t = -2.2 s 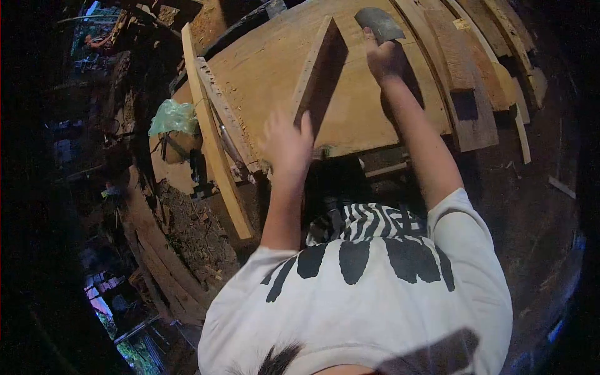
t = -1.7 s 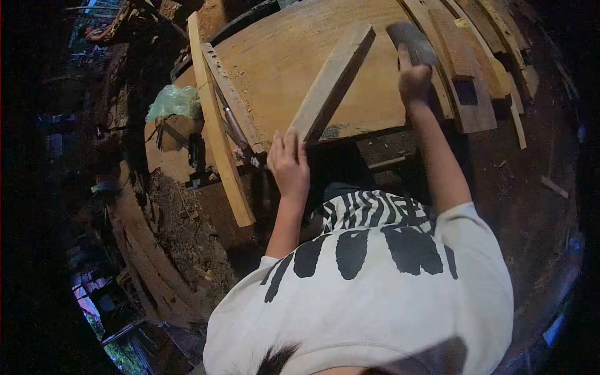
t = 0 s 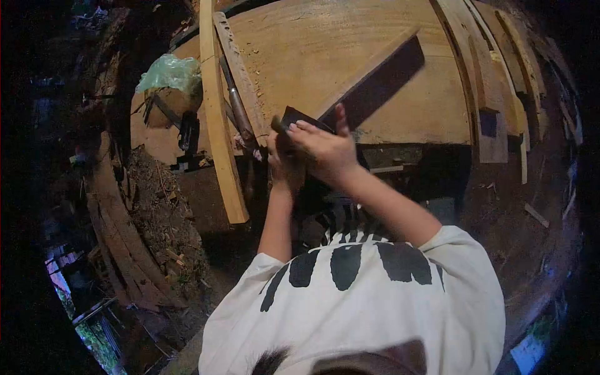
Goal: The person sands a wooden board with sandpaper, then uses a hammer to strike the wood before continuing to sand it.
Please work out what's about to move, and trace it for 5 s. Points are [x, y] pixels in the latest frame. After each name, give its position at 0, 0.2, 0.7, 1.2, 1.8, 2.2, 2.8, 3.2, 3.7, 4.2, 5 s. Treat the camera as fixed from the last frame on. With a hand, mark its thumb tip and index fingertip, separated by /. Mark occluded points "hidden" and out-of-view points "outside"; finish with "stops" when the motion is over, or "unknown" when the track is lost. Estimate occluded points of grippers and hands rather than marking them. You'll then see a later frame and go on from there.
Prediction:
dark gray sandpaper sheet: [295, 124] [396, 33] [318, 100] [294, 137] [309, 105] [400, 27] [302, 127] [298, 134] [388, 22] [317, 93] [398, 29]
right hand: [309, 142]/[299, 129] [383, 69]/[386, 53] [335, 119]/[323, 104] [302, 152]/[293, 138] [329, 119]/[323, 105] [398, 55]/[395, 47] [315, 141]/[307, 120] [304, 142]/[293, 117] [376, 49]/[375, 36] [324, 113]/[314, 89] [393, 69]/[388, 48]

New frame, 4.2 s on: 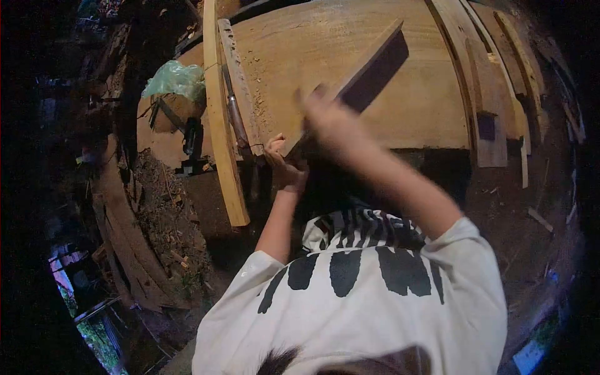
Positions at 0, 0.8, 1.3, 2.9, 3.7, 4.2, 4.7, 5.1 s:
dark gray sandpaper sheet: [311, 101] [391, 35] [303, 118] [372, 39] [375, 26] [299, 79] [270, 128] [341, 24]
left hand: [303, 146]/[289, 138] [301, 143]/[284, 130] [301, 143]/[276, 132] [298, 143]/[280, 134] [298, 142]/[285, 135] [298, 140]/[278, 131] [277, 152]/[274, 129] [298, 140]/[287, 135]
right hand: [318, 120]/[309, 97] [387, 75]/[383, 55] [313, 130]/[308, 114] [363, 52]/[361, 47] [365, 42]/[368, 41] [305, 100]/[300, 85] [277, 145]/[260, 133] [338, 48]/[345, 48]

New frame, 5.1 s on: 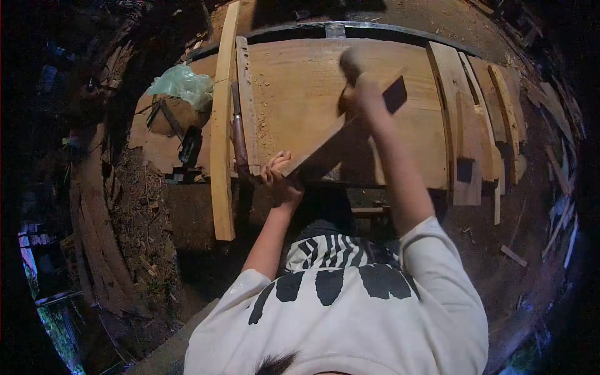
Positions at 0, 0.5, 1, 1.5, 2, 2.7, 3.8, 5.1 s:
short wooden board with red marks: [342, 128] [344, 124] [343, 126] [343, 122] [344, 125] [347, 122] [348, 120] [352, 117]
dark gray sandpaper sheet: [352, 67] [335, 111] [279, 175] [362, 78] [383, 71] [375, 98] [310, 164] [321, 141]
left hand: [296, 167]/[287, 160] [298, 167]/[288, 160] [280, 167]/[281, 158] [296, 170]/[290, 158] stops
right hand: [345, 89]/[351, 90] [339, 125]/[330, 110] [292, 184]/[275, 166] [356, 103]/[355, 86] [377, 89]/[375, 76] [375, 109]/[368, 83] [318, 168]/[309, 146] [327, 147]/[320, 125]

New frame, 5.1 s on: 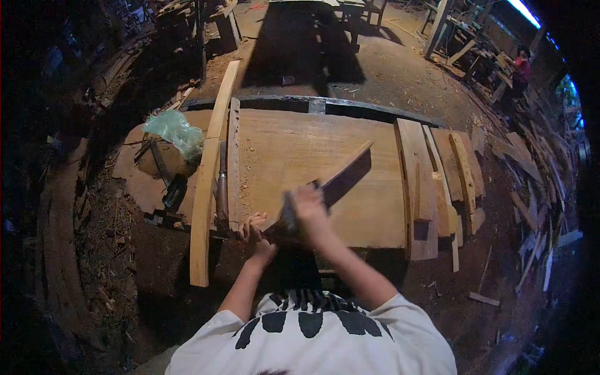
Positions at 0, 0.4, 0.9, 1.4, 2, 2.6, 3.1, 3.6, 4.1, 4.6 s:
short wooden board with red marks: [323, 187] [316, 195] [317, 192] [323, 190] [317, 189] [301, 163] [294, 178] [294, 191] [284, 201] [293, 198]
dark gray sandpaper sheet: [295, 206] [343, 168] [268, 231] [288, 210] [402, 170] [392, 186] [392, 187] [394, 186] [392, 198] [265, 254]
left hand: [271, 231]/[264, 218] [269, 239]/[263, 221] [266, 228]/[262, 219] [274, 229]/[268, 217] [273, 226]/[262, 216] [256, 220]/[252, 210] [253, 205]/[255, 199] [259, 215]/[262, 209] [275, 226]/[260, 222] [260, 242]/[255, 235]
right hand: [300, 212]/[295, 193] [340, 176]/[336, 161] [277, 244]/[264, 226] [288, 219]/[284, 206] [394, 185]/[404, 165] [389, 201]/[396, 183] [388, 205]/[395, 190] [386, 200]/[391, 191] [378, 203]/[389, 186] [276, 261]/[258, 251]

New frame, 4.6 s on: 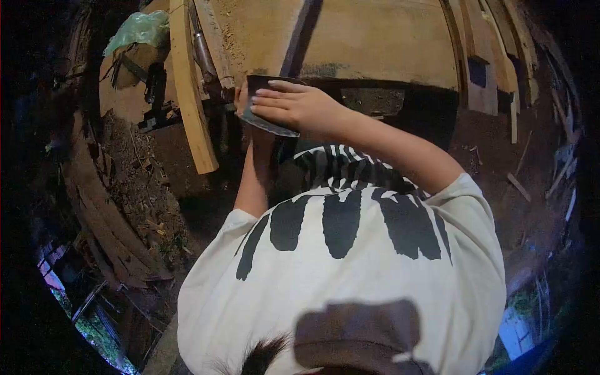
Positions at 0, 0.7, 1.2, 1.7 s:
short wooden board with red marks: [298, 33] [311, 18] stops
dark gray sandpaper sheet: [267, 105] [274, 82] outside [470, 56]
left hand: [269, 95]/[261, 89] [277, 90]/[268, 89] [281, 93]/[263, 78] [309, 57]/[290, 28]
right hand: [286, 111]/[255, 104] [298, 91]/[265, 78] outside [463, 73]/[468, 54]

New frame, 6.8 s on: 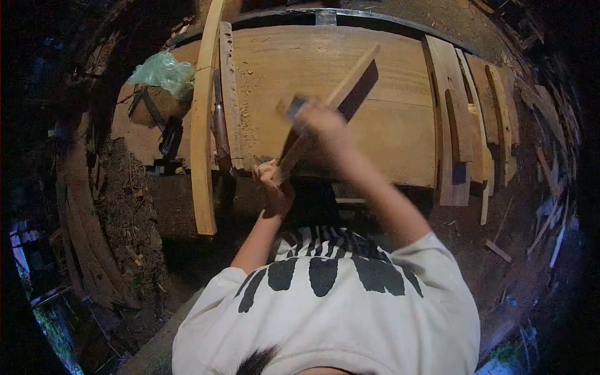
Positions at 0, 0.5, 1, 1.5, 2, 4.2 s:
short wooden board with red marks: [332, 105] [336, 119] [343, 115] [357, 115] [347, 118] [349, 115]
dark gray sandpaper sheet: [299, 111] [391, 70] [301, 168] [318, 100] [398, 84] [360, 87]
left hand: [288, 174]/[277, 168] [297, 180]/[291, 179] [311, 190]/[297, 168] [289, 169]/[278, 160] [287, 168]/[267, 162] [284, 168]/[270, 167]
right hand: [309, 130]/[302, 115] [389, 82]/[387, 77] [312, 182]/[298, 166] [330, 128]/[325, 108] [395, 100]/[388, 90] [372, 103]/[360, 97]

